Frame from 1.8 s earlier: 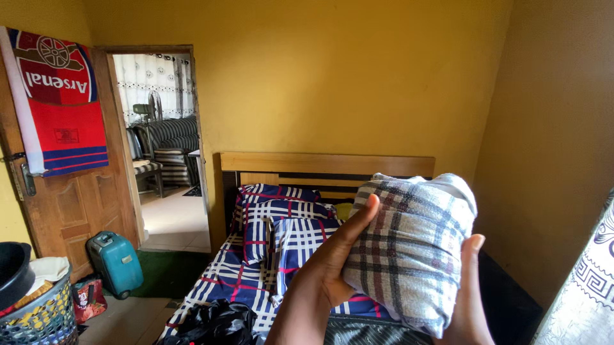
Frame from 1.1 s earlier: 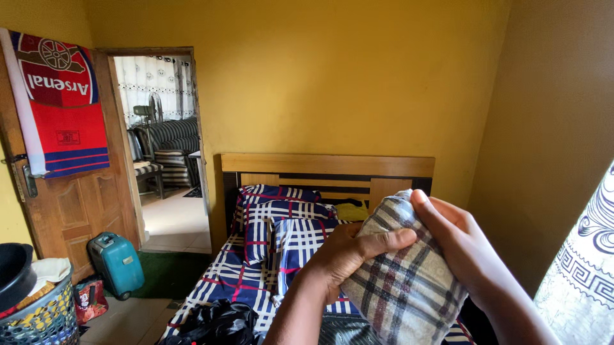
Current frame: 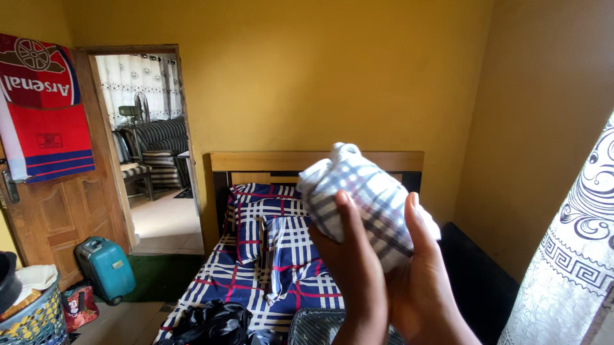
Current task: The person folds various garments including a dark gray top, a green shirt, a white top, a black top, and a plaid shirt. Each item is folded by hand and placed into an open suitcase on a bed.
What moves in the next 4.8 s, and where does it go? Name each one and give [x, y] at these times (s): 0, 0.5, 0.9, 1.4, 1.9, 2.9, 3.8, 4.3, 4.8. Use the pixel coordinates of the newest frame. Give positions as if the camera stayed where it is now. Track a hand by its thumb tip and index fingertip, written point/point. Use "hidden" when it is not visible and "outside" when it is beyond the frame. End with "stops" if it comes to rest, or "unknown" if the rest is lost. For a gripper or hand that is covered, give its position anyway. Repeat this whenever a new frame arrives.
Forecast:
folded gray-white plaid shirt: [365, 206] [406, 229] [401, 266] [422, 340] outside outside outside outside outside
left hand: [342, 198]/[327, 201] [397, 191]/[341, 160] [396, 234]/[365, 223] [405, 299]/[406, 303] [401, 337]/outside outside outside outside outside
right hand: [418, 206]/[376, 204] [407, 218]/[405, 212] [425, 239]/[407, 239] [460, 304]/[433, 306] outside outside outside outside outside

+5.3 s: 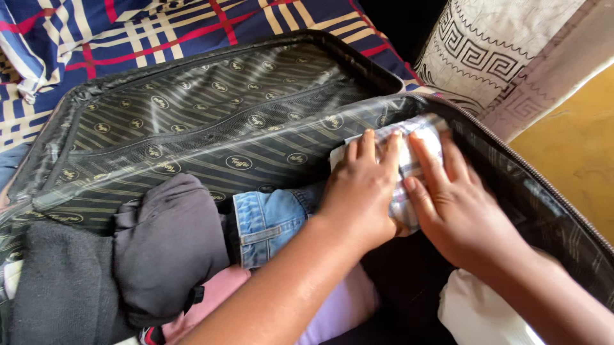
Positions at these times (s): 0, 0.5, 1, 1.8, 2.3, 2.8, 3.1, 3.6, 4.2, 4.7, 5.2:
folded gray-white plaid shirt: [398, 168] [402, 168] [411, 174] [411, 168] [408, 176] [408, 176] hidden hidden hidden hidden hidden
left hand: [401, 222]/[394, 130] [414, 213]/[407, 132] [411, 221]/[404, 128] [437, 219]/[423, 129] [415, 235]/[362, 154] [154, 306]/outside outside outside unknown
right hand: [412, 185]/[418, 136] [424, 195]/[427, 141] [440, 197]/[426, 123] [460, 160]/[445, 135] [447, 204]/[472, 126] [131, 262]/[174, 131] outside outside outside unknown

